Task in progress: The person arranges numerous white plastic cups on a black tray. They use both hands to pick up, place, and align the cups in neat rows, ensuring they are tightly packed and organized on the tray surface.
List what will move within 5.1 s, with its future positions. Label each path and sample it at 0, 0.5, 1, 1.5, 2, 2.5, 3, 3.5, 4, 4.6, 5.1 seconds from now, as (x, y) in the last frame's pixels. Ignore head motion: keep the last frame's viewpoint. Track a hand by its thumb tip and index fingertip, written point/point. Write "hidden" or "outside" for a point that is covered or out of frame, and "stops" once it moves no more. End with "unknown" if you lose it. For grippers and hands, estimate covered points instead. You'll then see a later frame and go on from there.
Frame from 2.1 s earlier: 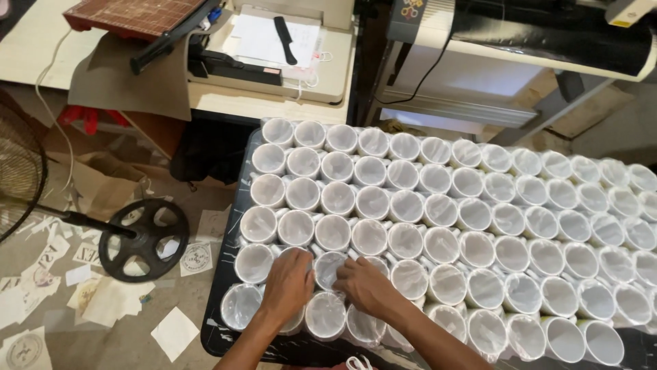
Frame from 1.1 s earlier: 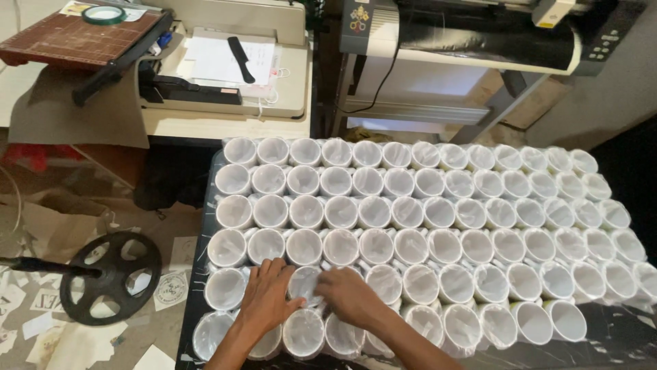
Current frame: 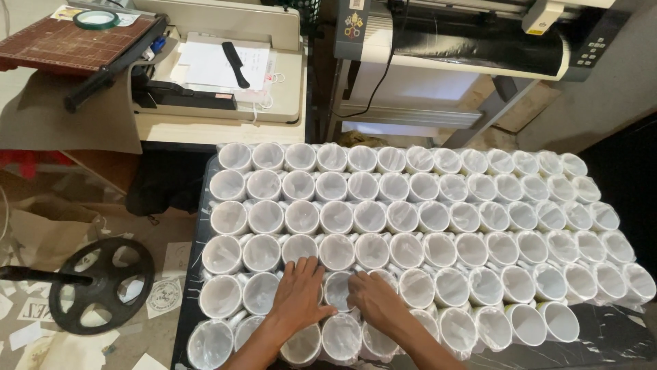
left hand: (335, 312)/(322, 271) (336, 311)/(322, 269) (350, 304)/(345, 282) (351, 305)/(347, 272) (370, 302)/(369, 277) (391, 303)/(391, 273) (391, 306)/(394, 274) (428, 311)/(426, 280) (427, 313)/(426, 278) (467, 313)/(463, 283) (456, 302)/(462, 276)
right hand: (353, 304)/(354, 308) (374, 300)/(365, 290) (364, 301)/(367, 294) (364, 298)/(370, 301) (389, 295)/(390, 286) (404, 302)/(405, 300) (408, 307)/(406, 306) (434, 311)/(437, 307) (437, 311)/(439, 314) (472, 311)/(472, 301) (466, 300)/(468, 303)

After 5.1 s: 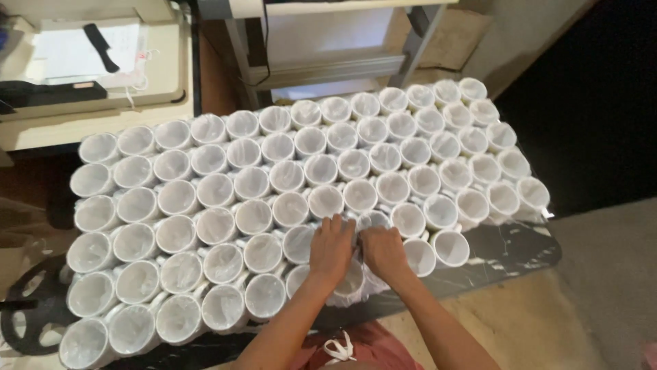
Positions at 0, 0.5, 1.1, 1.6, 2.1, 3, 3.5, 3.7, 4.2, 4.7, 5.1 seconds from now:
left hand: (349, 247)/(351, 220) (346, 243)/(351, 222) (386, 250)/(376, 223) (385, 252)/(376, 227) (385, 248)/(378, 225) (427, 236)/(419, 210) (425, 238)/(418, 211) (428, 240)/(419, 212) (439, 238)/(437, 231) (439, 236)/(435, 236) (456, 239)/(457, 223)
right hand: (363, 242)/(366, 245) (367, 245)/(365, 247) (388, 240)/(391, 235) (386, 245)/(389, 243) (393, 247)/(391, 243) (430, 232)/(431, 231) (438, 235)/(435, 234) (440, 233)/(436, 233) (469, 232)/(463, 223) (474, 230)/(462, 223) (501, 226)/(501, 209)

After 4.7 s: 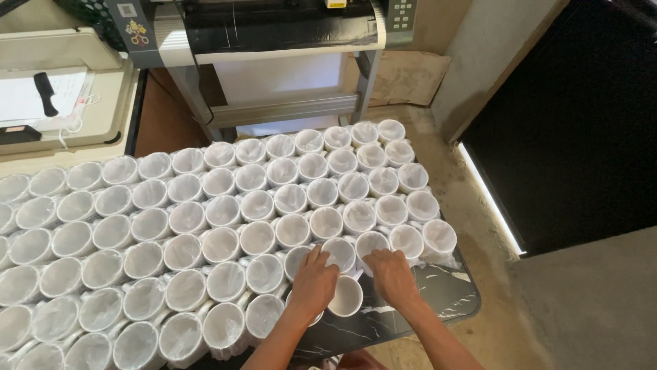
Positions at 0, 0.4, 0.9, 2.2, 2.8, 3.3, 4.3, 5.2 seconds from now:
left hand: (336, 274)/(335, 273) (354, 277)/(356, 260) (376, 289)/(385, 263) (374, 289)/(384, 262) (375, 293)/(383, 265) (248, 303)/(243, 281) outside/(21, 355) outside
right hand: (377, 267)/(367, 260) (404, 263)/(404, 246) (413, 260)/(405, 252) (431, 253)/(431, 236) (416, 265)/(428, 235) (416, 262)/(423, 238) outside/(70, 342) outside/(65, 341)

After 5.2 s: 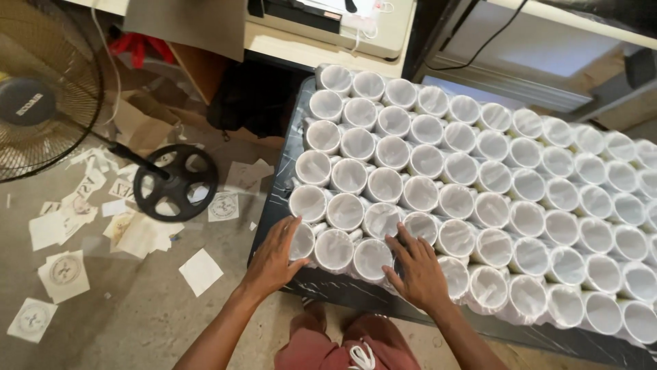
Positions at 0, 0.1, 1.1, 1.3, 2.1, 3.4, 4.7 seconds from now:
left hand: (307, 261)/(298, 217) (307, 261)/(300, 217) (335, 261)/(334, 223) (345, 275)/(345, 227) (350, 275)/(357, 230) (408, 277)/(410, 236) (426, 290)/(437, 250)
right hand: (385, 268)/(390, 236) (385, 268)/(391, 238) (342, 280)/(343, 267) (367, 289)/(370, 273) (367, 278)/(369, 270) (418, 290)/(415, 280) (447, 290)/(449, 283)

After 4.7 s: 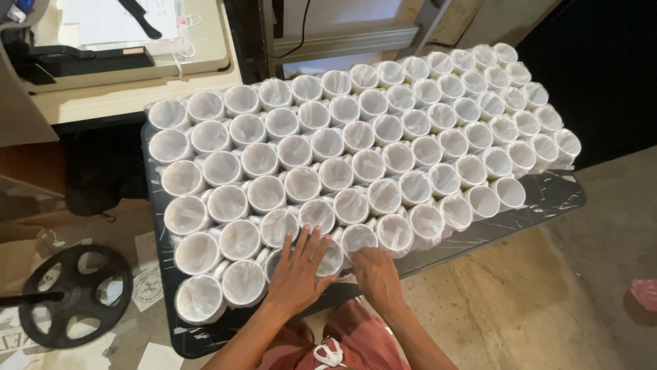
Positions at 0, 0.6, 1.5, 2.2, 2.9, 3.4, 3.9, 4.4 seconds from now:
left hand: (334, 276)/(326, 236) (361, 268)/(343, 226) (363, 269)/(347, 228) (400, 258)/(386, 217) (418, 254)/(407, 214) (439, 243)/(430, 205) (438, 242)/(427, 206) (448, 242)/(434, 202)
right hand: (354, 264)/(352, 257) (391, 262)/(386, 251) (389, 261)/(387, 248) (418, 253)/(415, 244) (452, 245)/(452, 227) (452, 240)/(449, 234) (449, 240)/(449, 234) (474, 237)/(476, 220)

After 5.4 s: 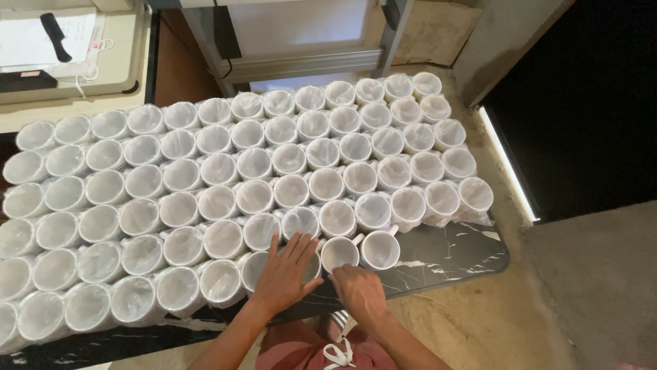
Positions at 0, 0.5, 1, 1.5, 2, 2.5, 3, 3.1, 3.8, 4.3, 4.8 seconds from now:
left hand: (322, 280)/(315, 238) (353, 273)/(337, 227) (353, 276)/(339, 229) (354, 276)/(339, 229) (352, 277)/(336, 229) (289, 282)/(264, 243) (278, 295)/(255, 248) (276, 295)/(254, 248) (214, 299)/(196, 255) (184, 319)/(189, 305) (184, 311)/(183, 299)
right hand: (331, 278)/(338, 278) (378, 277)/(383, 261) (374, 274)/(377, 269) (373, 274)/(377, 269) (370, 275)/(375, 263) (320, 282)/(322, 250) (284, 293)/(285, 256) (283, 287)/(284, 252) (245, 293)/(250, 251) (241, 297)/(236, 284) (204, 291)/(207, 281)

